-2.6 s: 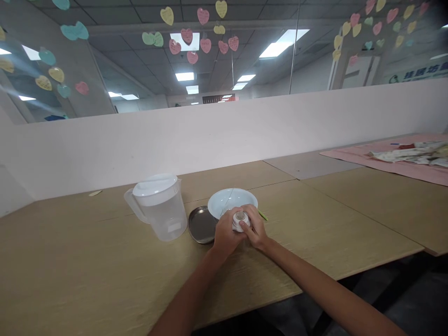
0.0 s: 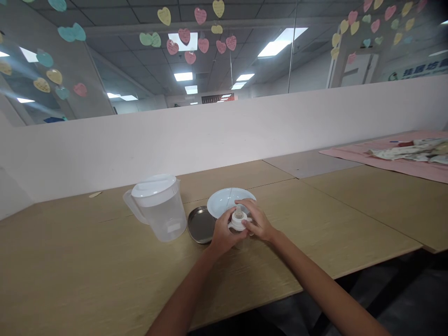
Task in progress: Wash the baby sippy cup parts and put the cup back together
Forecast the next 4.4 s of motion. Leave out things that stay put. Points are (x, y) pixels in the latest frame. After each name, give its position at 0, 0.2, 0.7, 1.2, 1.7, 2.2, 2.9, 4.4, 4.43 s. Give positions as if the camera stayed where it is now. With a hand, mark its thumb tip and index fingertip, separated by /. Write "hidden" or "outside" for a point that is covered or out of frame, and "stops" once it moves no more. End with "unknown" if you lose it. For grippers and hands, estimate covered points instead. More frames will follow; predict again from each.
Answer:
white screw-on collar ring: (239, 220) (238, 221) (240, 222) (241, 221) (241, 219) (244, 204) (240, 215) (254, 198) (254, 198)
silicone sippy spout: (239, 213) (238, 213) (240, 216) (241, 216) (243, 212) (249, 197) (242, 210) (258, 198) (257, 198)
right hand: (243, 222)/(237, 205) (243, 223)/(241, 211) (247, 219)/(244, 215) (250, 218)/(246, 214) (244, 225)/(241, 214) (246, 208)/(245, 201) (243, 225)/(239, 207) (252, 202)/(256, 193) (252, 203)/(255, 194)

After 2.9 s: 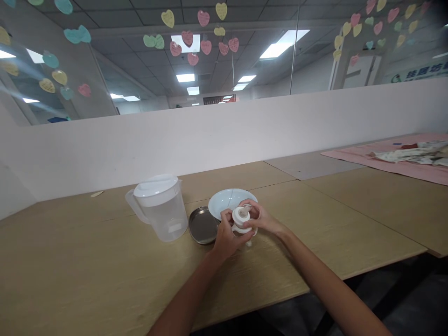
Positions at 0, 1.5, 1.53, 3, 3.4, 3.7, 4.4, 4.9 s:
white screw-on collar ring: (242, 216) (255, 199) (255, 199) (250, 199) (249, 200) (249, 204) stops
silicone sippy spout: (244, 211) (259, 199) (259, 199) hidden hidden hidden hidden hidden
left hand: (253, 233)/(235, 214) (253, 233)/(239, 214) (253, 233)/(239, 214) (252, 233)/(240, 214) (252, 233)/(240, 214) (252, 233)/(242, 215) (249, 235)/(239, 211) (183, 208)/(142, 213)
right hand: (244, 226)/(240, 208) (254, 203)/(257, 194) (253, 204)/(256, 194) (250, 205)/(246, 196) (248, 206)/(249, 192) (248, 207)/(249, 199) stops

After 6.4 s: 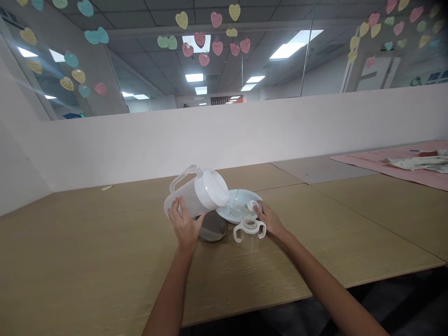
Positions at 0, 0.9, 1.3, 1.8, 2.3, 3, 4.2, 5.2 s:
translucent pitcher with white lid: (197, 195) (196, 196) (194, 197) (192, 197) (195, 192) (211, 201) hidden (168, 201)
left hand: (205, 211)/(182, 197) (204, 211)/(185, 197) (202, 211)/(187, 196) (202, 211)/(186, 197) (204, 212)/(173, 200) (211, 218)/(189, 200) unknown

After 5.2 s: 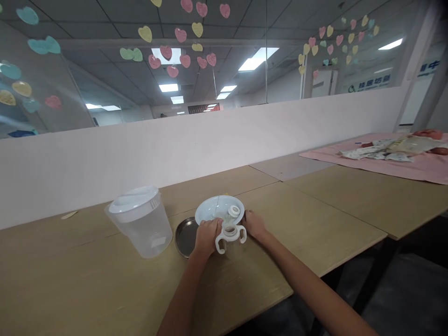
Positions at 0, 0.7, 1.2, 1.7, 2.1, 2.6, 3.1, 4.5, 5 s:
silicone sippy spout: hidden hidden hidden hidden (209, 219) (197, 217) (196, 218) (182, 209) (185, 218)
yellow sponge brush with green handle: hidden hidden hidden hidden (239, 198) (229, 200) (225, 210) (221, 224) (226, 207)
left hand: (220, 223)/(223, 227) (224, 223)/(229, 220) (228, 222)/(230, 221) (230, 222)/(227, 228) (222, 223)/(214, 213) (208, 216)/(206, 218) (204, 219)/(209, 226) (187, 211)/(192, 208) (184, 221)/(187, 220)

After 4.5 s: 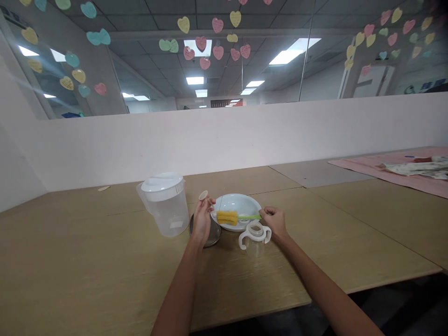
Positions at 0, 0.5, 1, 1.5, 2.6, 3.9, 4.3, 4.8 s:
silicone sippy spout: (204, 196) (203, 205) (203, 221) (203, 241) stops
yellow sponge brush with green handle: (235, 217) (243, 202) (245, 201) (245, 208) stops
left hand: (206, 199)/(211, 197) (201, 208)/(203, 207) (205, 214)/(206, 217) (229, 217)/(229, 218) (230, 218)/(227, 222) (234, 219)/(237, 219) (226, 212)/(226, 213) (220, 210)/(221, 211)
right hand: (261, 211)/(262, 218) (269, 204)/(267, 212) (270, 204)/(268, 210) (269, 207)/(267, 211) (269, 207)/(267, 212) (269, 207)/(267, 213) (271, 206)/(269, 213) (270, 208)/(275, 216)

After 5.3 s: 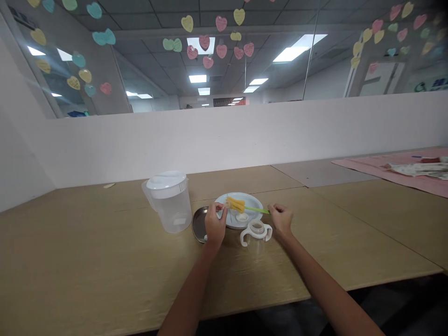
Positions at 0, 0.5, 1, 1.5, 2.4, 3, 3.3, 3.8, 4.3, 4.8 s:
yellow sponge brush with green handle: (244, 207) (243, 211) (252, 198) (249, 209) (245, 206) (246, 210) (246, 210) (245, 209) (247, 207) (248, 206)
left hand: (225, 208)/(223, 208) (224, 207)/(221, 208) (223, 211)/(225, 208) (230, 214)/(232, 214) (232, 214)/(234, 201) (233, 213)/(229, 201) (234, 214)/(229, 201) (232, 213)/(229, 199) stops

